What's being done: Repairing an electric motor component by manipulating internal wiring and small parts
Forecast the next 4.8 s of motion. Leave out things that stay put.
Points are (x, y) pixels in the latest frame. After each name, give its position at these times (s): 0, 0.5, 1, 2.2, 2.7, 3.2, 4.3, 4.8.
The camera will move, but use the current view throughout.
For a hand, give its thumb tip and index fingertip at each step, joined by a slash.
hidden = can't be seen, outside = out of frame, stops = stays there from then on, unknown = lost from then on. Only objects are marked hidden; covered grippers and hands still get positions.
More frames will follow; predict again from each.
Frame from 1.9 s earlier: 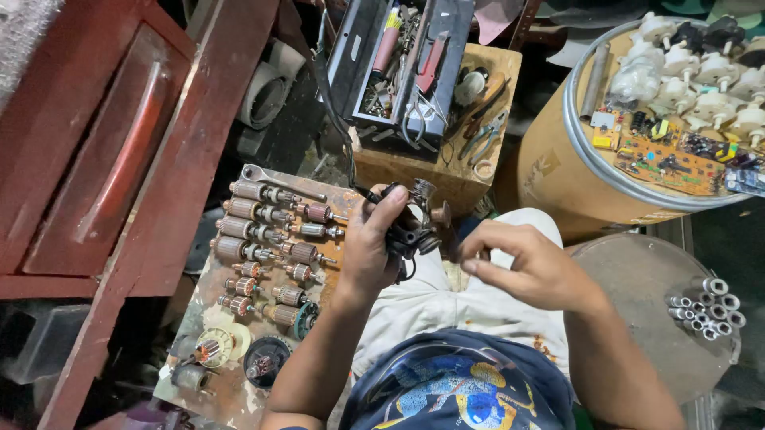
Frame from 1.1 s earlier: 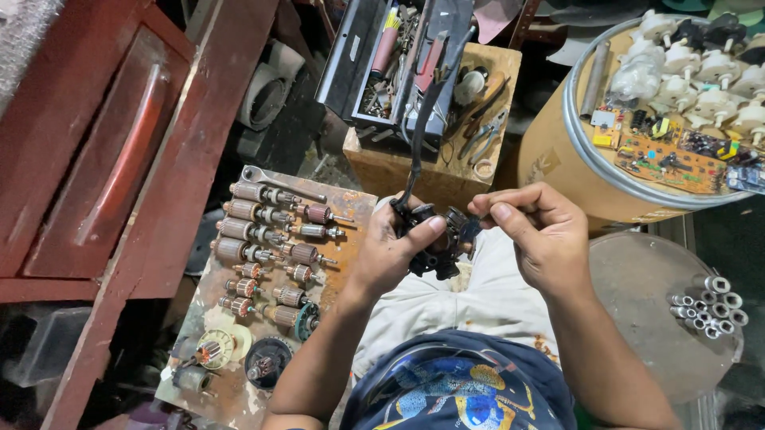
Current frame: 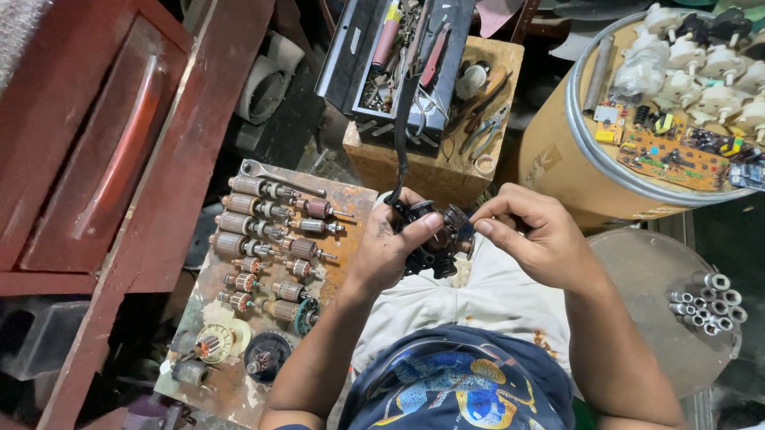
black motor stator with cable: (432, 238) (421, 224) (425, 224) (423, 227) (419, 218) (435, 229) (426, 229) (420, 224)
left hand: (436, 219)/(429, 216) (410, 192)/(412, 203) (420, 186)/(418, 202) (416, 192)/(414, 200) (405, 185)/(406, 197) (433, 204)/(424, 210) (423, 201)/(419, 207) (407, 190)/(409, 199)
right hand: (479, 227)/(473, 226) (471, 247)/(463, 245) (481, 280)/(460, 277) (482, 252)/(464, 241) (483, 254)/(463, 243) (514, 228)/(499, 181) (499, 228)/(487, 188) (484, 249)/(469, 239)

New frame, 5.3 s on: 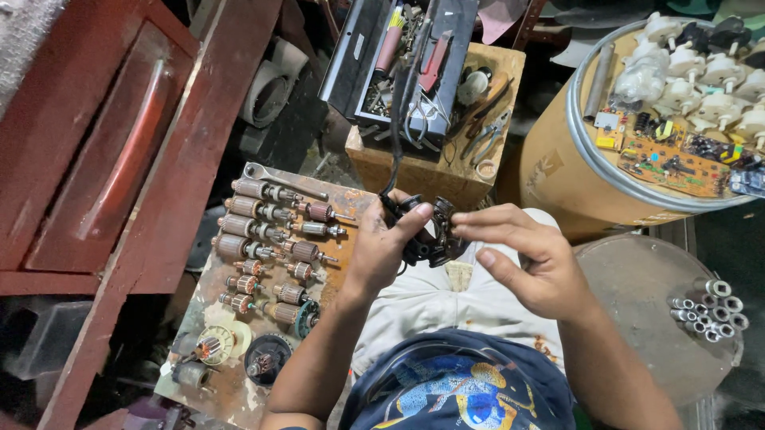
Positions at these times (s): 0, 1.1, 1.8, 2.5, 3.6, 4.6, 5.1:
black motor stator with cable: (429, 232) (413, 223) (414, 231) (422, 237) stops
left hand: (424, 208)/(416, 212) (403, 193)/(403, 201) (404, 199)/(406, 205) (421, 208)/(417, 213) (420, 212)/(417, 214) stops
right hand: (479, 255)/(461, 234) (474, 278)/(473, 266) (478, 255)/(470, 244) (498, 228)/(489, 212) (489, 244)/(481, 227) (499, 234)/(491, 223) (498, 227)/(487, 247)

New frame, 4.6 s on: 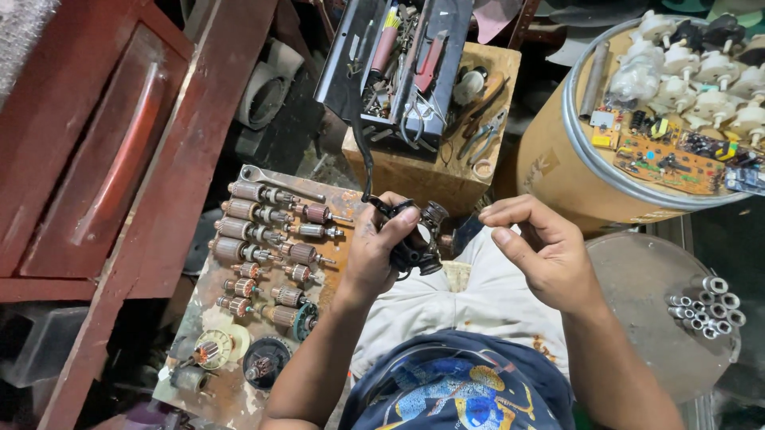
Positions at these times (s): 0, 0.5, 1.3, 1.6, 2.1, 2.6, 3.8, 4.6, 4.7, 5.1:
left hand: (410, 210)/(410, 214) (413, 210)/(415, 215) (406, 207)/(407, 213) (404, 205)/(407, 211) (403, 204)/(406, 210) (406, 205)/(407, 211) (416, 206)/(417, 213) (423, 220)/(416, 219) (422, 214)/(415, 216) (414, 213)/(411, 217)
right hand: (497, 234)/(489, 223) (497, 227)/(485, 247) (515, 210)/(506, 226) (518, 205)/(539, 214) (508, 213)/(521, 188) (505, 213)/(518, 187) (471, 245)/(461, 242) (477, 223)/(470, 224) (475, 229)/(469, 232) (476, 226)/(458, 208)

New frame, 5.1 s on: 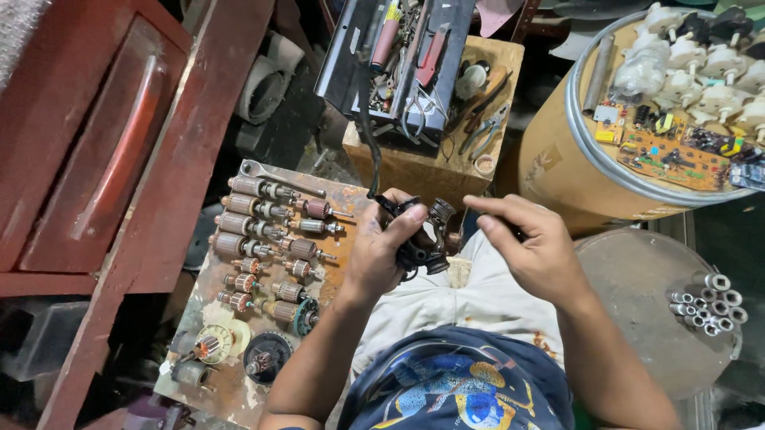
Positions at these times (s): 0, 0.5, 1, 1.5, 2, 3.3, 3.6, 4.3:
black motor stator with cable: (424, 235) (421, 232) (426, 238) (416, 233) (424, 231) (410, 220) (423, 231) (434, 237)
left hand: (420, 207)/(417, 211) (415, 203)/(413, 208) (423, 215)/(419, 214) (407, 202)/(409, 207) (419, 203)/(416, 209) (399, 190)/(401, 198) (418, 202)/(414, 206) (431, 216)/(424, 214)
right hand: (483, 221)/(465, 202) (483, 232)/(467, 201) (479, 243)/(464, 201) (484, 257)/(463, 240) (484, 299)/(457, 271) (526, 195)/(567, 179) (477, 242)/(464, 201) (478, 212)/(468, 211)

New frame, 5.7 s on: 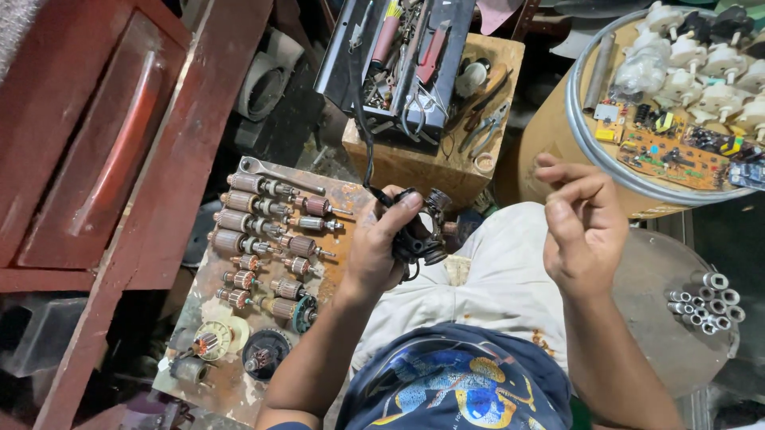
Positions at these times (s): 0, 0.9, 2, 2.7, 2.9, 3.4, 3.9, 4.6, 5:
black motor stator with cable: (420, 227) (413, 218) (413, 226) (412, 222) (419, 220) (456, 223) (491, 222) (462, 229) (453, 226)
left hand: (415, 196)/(414, 205) (401, 185)/(403, 196) (403, 193)/(404, 200) (399, 196)/(403, 198) (408, 200)/(408, 192) (457, 220)/(444, 198) (419, 208)/(426, 200) (460, 233)/(458, 209) (449, 228)/(447, 195)
right hand: (554, 198)/(556, 204) (467, 265)/(466, 272) (492, 267)/(492, 271) (563, 193)/(572, 181) (542, 211)/(552, 196) (476, 236)/(476, 218) (506, 232)/(517, 204) (531, 217)/(519, 210) (523, 220)/(544, 194)

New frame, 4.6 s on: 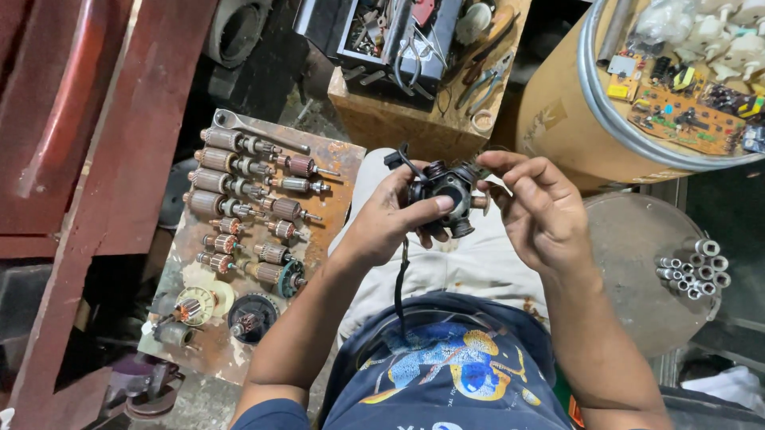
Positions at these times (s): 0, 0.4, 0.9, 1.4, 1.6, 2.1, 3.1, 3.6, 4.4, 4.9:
black motor stator with cable: (446, 198) (435, 194) (438, 209) (448, 185) (448, 188) (478, 224) (461, 219) (436, 212) (438, 196) (442, 221)
left hand: (443, 202)/(442, 176) (431, 197)/(430, 160) (422, 190)/(439, 183) (458, 190)/(446, 171) (425, 185)/(435, 164) (464, 196)/(467, 212) (458, 212)/(450, 219) (411, 193)/(426, 199) (458, 196)/(453, 197) (449, 221)/(438, 223)
right hand: (519, 186)/(507, 177) (512, 188)/(535, 159) (476, 192)/(469, 188) (499, 182)/(493, 183) (516, 188)/(511, 188) (510, 154)/(506, 157) (499, 180)/(496, 182) (498, 159)/(498, 159) (528, 169)/(530, 168) (577, 73)/(583, 77)

